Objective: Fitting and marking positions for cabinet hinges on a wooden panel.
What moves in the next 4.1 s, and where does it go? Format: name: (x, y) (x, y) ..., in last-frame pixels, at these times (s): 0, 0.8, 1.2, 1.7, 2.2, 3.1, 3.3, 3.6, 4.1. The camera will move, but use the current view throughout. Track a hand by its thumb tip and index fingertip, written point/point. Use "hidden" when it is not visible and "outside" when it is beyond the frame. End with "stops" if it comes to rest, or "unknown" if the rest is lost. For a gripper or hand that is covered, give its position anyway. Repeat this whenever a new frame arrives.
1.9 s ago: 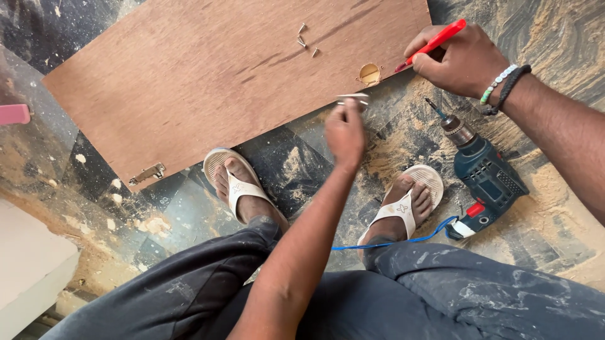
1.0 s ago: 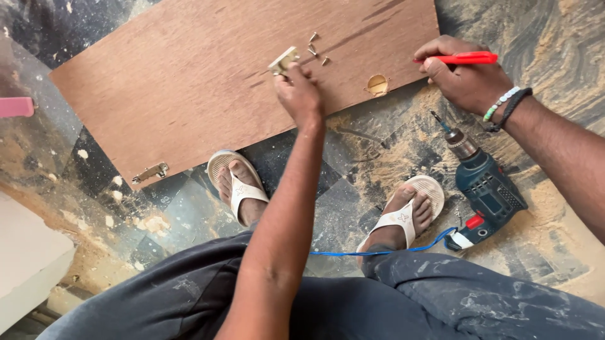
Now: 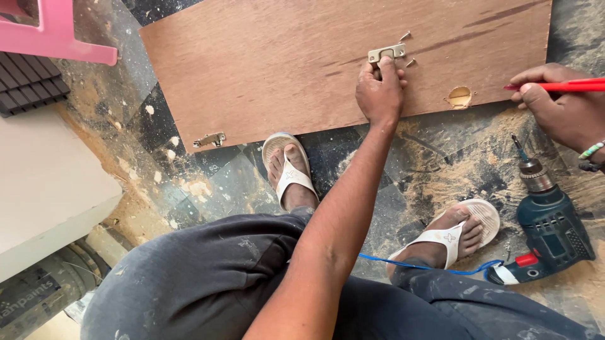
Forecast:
metal cabinet hinge: (386, 55) (393, 59) (395, 60) (443, 108) (452, 124) (415, 124) stops
red marker pen: (560, 86) (566, 102) (565, 107) (563, 102) (576, 106) (571, 107) (567, 106) (565, 108) (542, 125)
left hand: (386, 56)/(393, 61) (393, 58)/(400, 65) (394, 61)/(401, 66) (450, 117)/(449, 117) (457, 138)/(457, 133) (417, 131)/(418, 132) stops
right hand: (525, 83)/(519, 84) (523, 104)/(519, 98) (523, 110)/(520, 102) (526, 103)/(520, 98) (533, 107)/(531, 102) (534, 108)/(533, 102) (531, 108)/(530, 102) (529, 110)/(526, 105) (510, 126)/(505, 113)

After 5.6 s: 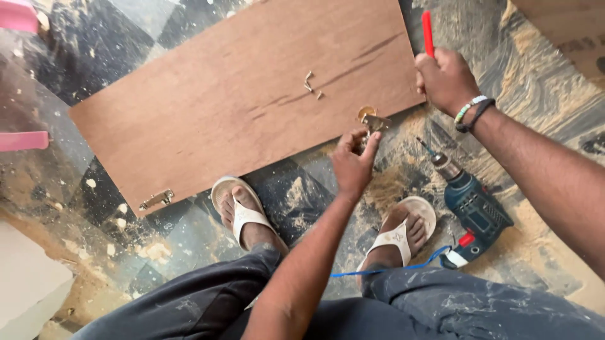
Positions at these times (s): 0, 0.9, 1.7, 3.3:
metal cabinet hinge: (374, 124) outside outside outside
red marker pen: (428, 36) (394, 46) (366, 120) (380, 112)
left hand: (372, 131)/(362, 129) (231, 4)/outside (224, 9)/outside (228, 3)/outside
right hand: (417, 56)/(420, 75) (384, 48)/(404, 67) (346, 110)/(355, 106) (359, 105)/(358, 105)

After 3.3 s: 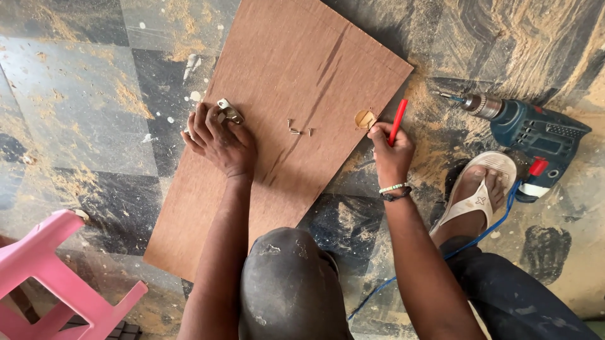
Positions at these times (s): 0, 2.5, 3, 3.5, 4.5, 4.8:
metal cabinet hinge: (229, 111) (274, 242) (264, 261) (192, 231) (347, 131) (343, 132)
left hand: (231, 120)/(216, 107) (278, 250)/(275, 243) (271, 267)/(273, 264) (208, 235)/(216, 231) (339, 138)/(320, 132) (336, 139)/(323, 134)

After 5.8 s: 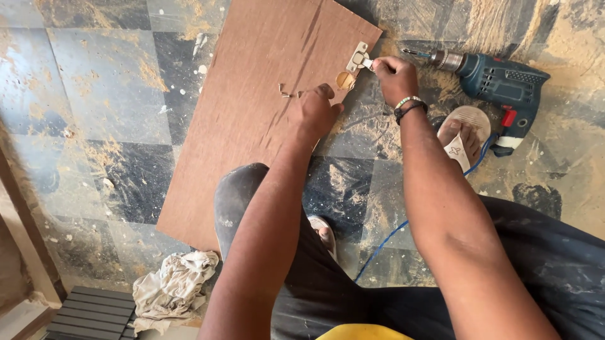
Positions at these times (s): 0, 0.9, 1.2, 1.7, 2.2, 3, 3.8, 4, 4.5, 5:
metal cabinet hinge: (360, 59) (360, 55) (360, 57) (357, 57) (339, 106) (337, 104) (321, 107) (318, 108) (307, 101) (305, 104)
left hand: (341, 108)/(329, 97) (344, 108)/(331, 96) (343, 107)/(330, 96) (342, 108)/(330, 97) (338, 79)/(324, 74) (337, 79)/(321, 74) (352, 85)/(337, 80) (453, 110)/(444, 100) (236, 239)/(255, 235) (234, 235)/(255, 230)
right hand: (375, 61)/(375, 63) (374, 58)/(374, 59) (374, 59)/(375, 60) (370, 60)/(371, 62) (345, 105)/(346, 104) (341, 102)/(343, 103) (339, 104)/(343, 104) (329, 108)/(332, 108) (315, 105)/(320, 114) (313, 106)/(317, 114)

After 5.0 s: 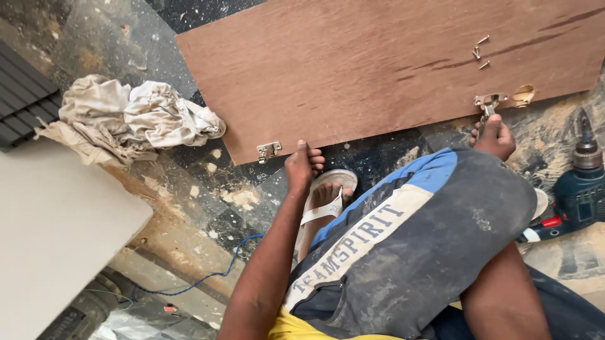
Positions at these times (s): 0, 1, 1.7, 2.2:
metal cabinet hinge: (489, 104) (493, 103) (498, 106) (502, 109)
right hand: (498, 115)/(483, 122) (502, 115)/(489, 119) (508, 117)/(495, 120) (509, 123)/(499, 125)

